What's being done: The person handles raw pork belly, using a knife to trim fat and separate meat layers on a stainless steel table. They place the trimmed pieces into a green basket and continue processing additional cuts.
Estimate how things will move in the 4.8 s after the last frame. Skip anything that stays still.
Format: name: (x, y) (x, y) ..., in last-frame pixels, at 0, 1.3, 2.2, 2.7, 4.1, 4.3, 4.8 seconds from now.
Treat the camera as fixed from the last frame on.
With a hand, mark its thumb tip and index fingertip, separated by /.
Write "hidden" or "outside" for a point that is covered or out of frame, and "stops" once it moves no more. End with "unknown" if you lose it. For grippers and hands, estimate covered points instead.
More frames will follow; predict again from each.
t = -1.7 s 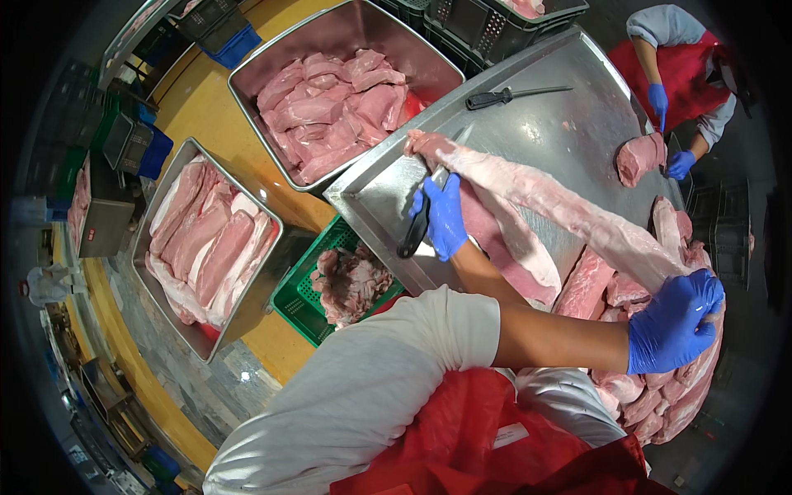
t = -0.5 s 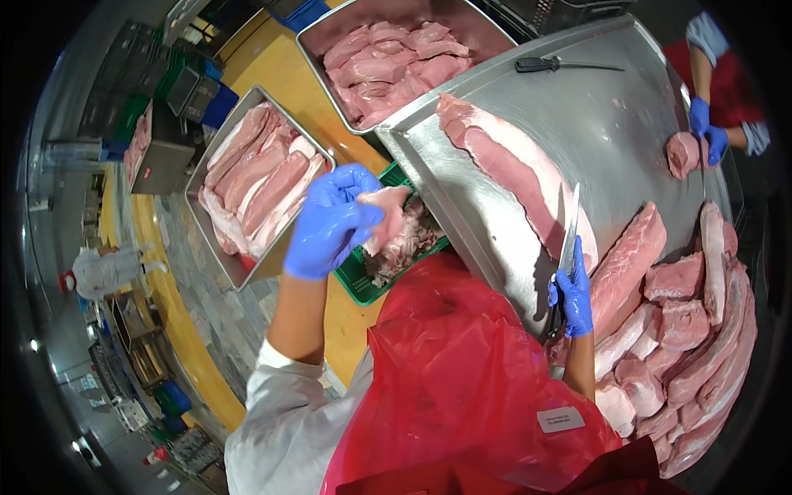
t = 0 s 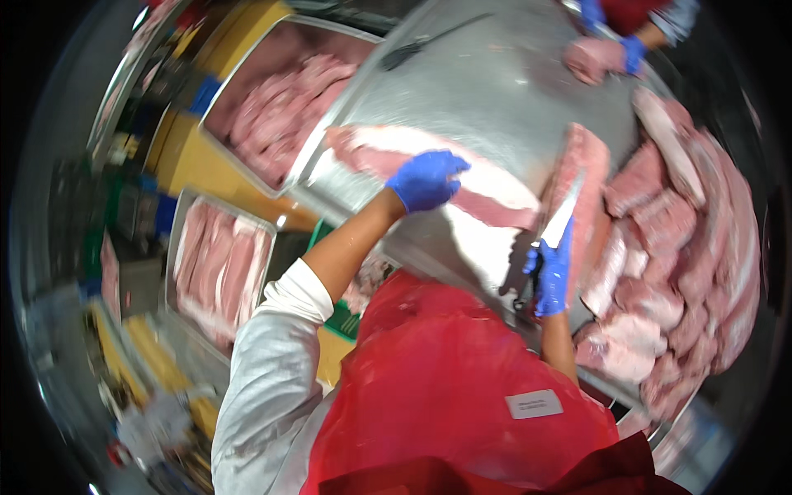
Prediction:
black-handled butcher knife: (552, 233) (509, 266) (542, 286) (521, 239) (493, 231) (505, 194) (532, 271)
long pork loin: (433, 173) (442, 178) (449, 179) (452, 178) (455, 182) (463, 172) (434, 169)
wide strip of pork fat: (439, 148) (477, 161) (495, 172) (500, 177) (515, 186) (523, 173) (476, 159)
left hand: (453, 180)/(460, 164) (480, 200)/(497, 182) (521, 216)/(528, 202) (530, 193)/(521, 190) (551, 171)/(545, 173) (556, 164)/(551, 168) (491, 126)/(474, 122)
right hand: (540, 246)/(566, 222) (503, 269)/(521, 249) (529, 300)/(552, 280) (515, 245)/(532, 228) (489, 231)/(504, 206) (499, 197)/(514, 175) (522, 286)/(536, 256)

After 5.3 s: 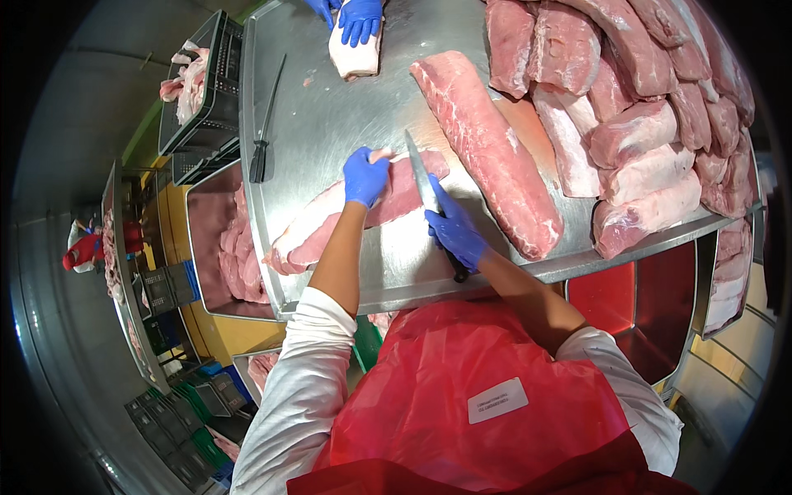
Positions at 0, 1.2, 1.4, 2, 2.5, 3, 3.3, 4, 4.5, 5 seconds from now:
black-handled butcher knife: (429, 200) (410, 178) (419, 204) (394, 177) (376, 203) (364, 209) (366, 219) (353, 228) (349, 259) (317, 260)
wide strip of pork fat: (334, 200) (337, 199) (341, 198) (331, 190) (338, 187) (339, 182) (351, 188) (334, 189) (328, 193) (300, 196)
left hand: (387, 155)/(378, 162) (416, 128)/(413, 124) (421, 128)/(420, 125) (409, 107)/(407, 104) (400, 90)/(400, 89) (410, 88)/(407, 85) (403, 77)/(400, 75) (383, 68)/(370, 62) (342, 52)/(328, 56) (294, 46)/(276, 50)
right hand: (428, 216)/(432, 180) (415, 194)/(410, 187) (417, 220)/(418, 195) (398, 195)/(399, 174) (368, 209)/(368, 186) (360, 221)/(359, 196) (363, 233)/(360, 203) (354, 245)/(351, 214) (355, 277)/(347, 243) (320, 276)/(315, 256)

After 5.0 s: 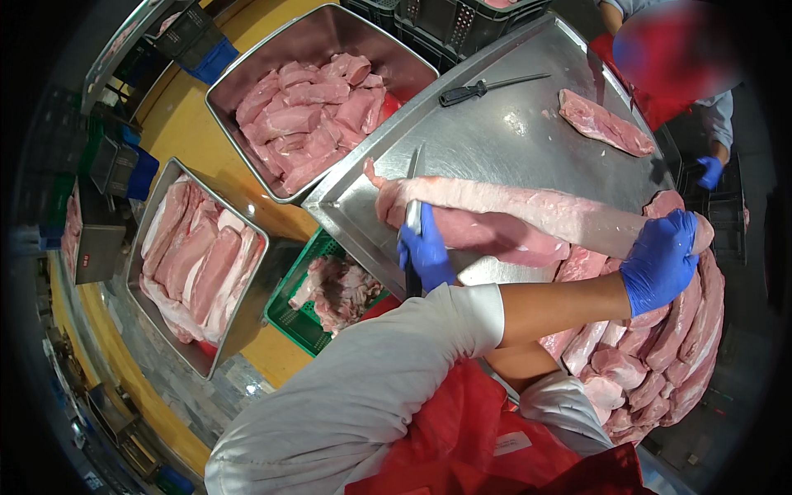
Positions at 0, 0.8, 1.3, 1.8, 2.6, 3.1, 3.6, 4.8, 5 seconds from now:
black-handled butcher knife: (413, 217) (422, 257) (549, 284) (552, 301) (541, 333) (524, 329) (518, 311) (531, 331) (526, 303)
long pork loin: (473, 233) (473, 233) (473, 233) (473, 233) (473, 231) (472, 238) (465, 233) (455, 236) (452, 232)
wide strip of pork fat: (538, 210) (497, 46) (269, 345) hidden hidden hidden hidden hidden hidden
right hand: (402, 231)/(411, 210) (420, 282)/(426, 241) (540, 288)/(557, 262) (545, 309)/(563, 288) (530, 341)/(551, 329) (519, 340)/(529, 319) (509, 325)/(525, 303) (524, 343)/(536, 323) (525, 311)/(535, 292)

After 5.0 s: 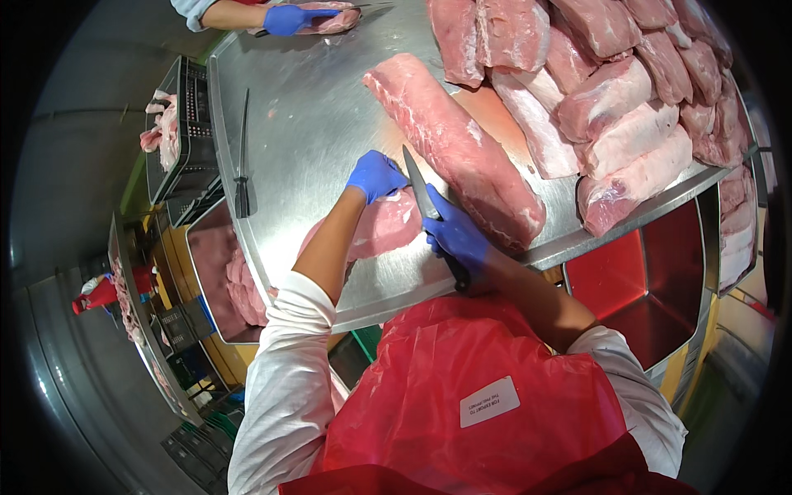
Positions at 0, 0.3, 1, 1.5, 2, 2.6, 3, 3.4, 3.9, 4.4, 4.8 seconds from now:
black-handled butcher knife: (428, 213) (426, 234) (395, 232) (359, 242) (394, 221) (435, 204) (449, 187) (436, 212) (387, 129) (446, 160) (436, 161)
long pork loin: (361, 231) (366, 224) (366, 224) (366, 224) (366, 224) (366, 224) (366, 224) (360, 223) (356, 209) (375, 192) (399, 191)
small pork trimming: hidden (396, 192) (368, 181) (316, 185) (279, 230) (317, 389) hidden hidden hidden hidden hidden
left hand: (402, 180)/(394, 186) (407, 170)/(396, 174) (388, 144)/(390, 150) (307, 159)/(315, 164) (257, 225)/(263, 219) (300, 399)/(298, 393) (307, 313)/(300, 305) (315, 294)/(307, 293) (355, 299)/(350, 296) (337, 159)/(338, 161) (377, 161)/(377, 159)
right hand: (428, 224)/(430, 191) (425, 248)/(425, 211) (388, 235)/(386, 204) (366, 258)/(357, 225) (398, 240)/(387, 208) (442, 223)/(424, 187) (454, 207)/(445, 172) (441, 233)/(436, 205) (381, 146)/(379, 130) (439, 174)/(439, 151) (432, 177)/(432, 155)

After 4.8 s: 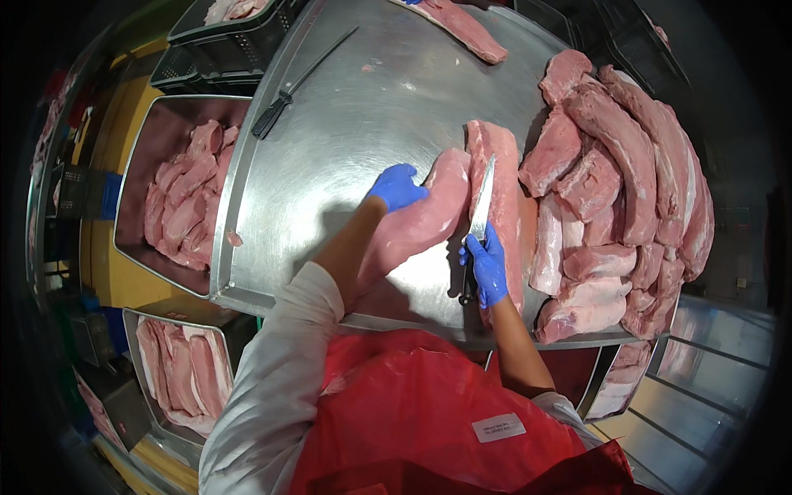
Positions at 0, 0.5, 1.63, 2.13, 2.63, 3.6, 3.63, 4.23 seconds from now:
black-handled butcher knife: (478, 228) (459, 197) (422, 257) (388, 274) (426, 253) (432, 271) (432, 271) (444, 251)
long pork loin: (411, 223) (401, 232) (394, 230) (394, 230) (394, 230) (392, 225) (392, 224) (387, 229)
thin pork sliver: hidden hidden (419, 173) (438, 133) hidden hidden hidden hidden
left hand: (425, 189)/(420, 186) (424, 182)/(420, 181) (437, 153)/(431, 157) (447, 109)/(446, 110) (365, 191)/(363, 194) (363, 213)/(354, 212) stops
right hand: (469, 238)/(475, 220) (453, 206)/(465, 181) (420, 267)/(422, 230) (394, 291)/(392, 254) (427, 270)/(436, 232) (428, 293)/(439, 256) (428, 294)/(439, 256) (437, 282)/(455, 226)

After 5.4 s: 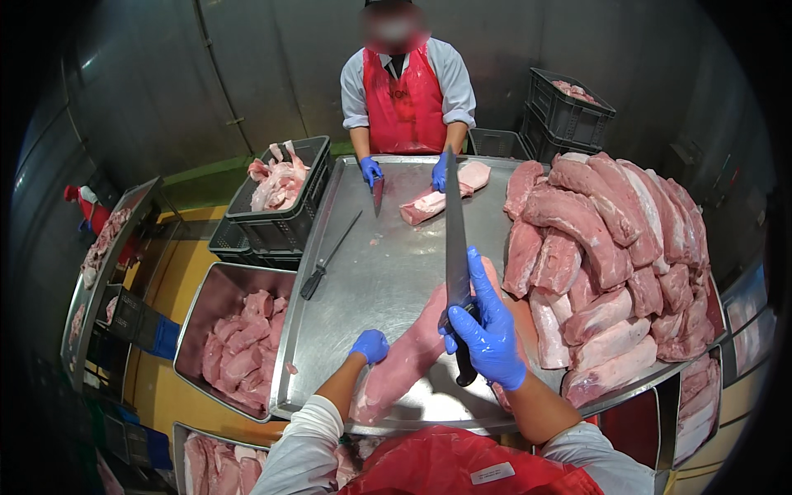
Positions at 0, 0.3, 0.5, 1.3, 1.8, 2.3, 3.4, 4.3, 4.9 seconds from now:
black-handled butcher knife: (458, 275) (481, 268) (425, 286) (423, 274) (430, 269) (453, 257) (449, 254) (451, 264) (451, 361)
right hand: (449, 313)/(468, 254) (466, 294)/(490, 239) (432, 316)/(434, 259) (426, 317)/(430, 257) (429, 306)/(439, 245) (450, 283)/(467, 226) (440, 291)/(461, 228) (437, 301)/(451, 247) (448, 375)/(448, 371)

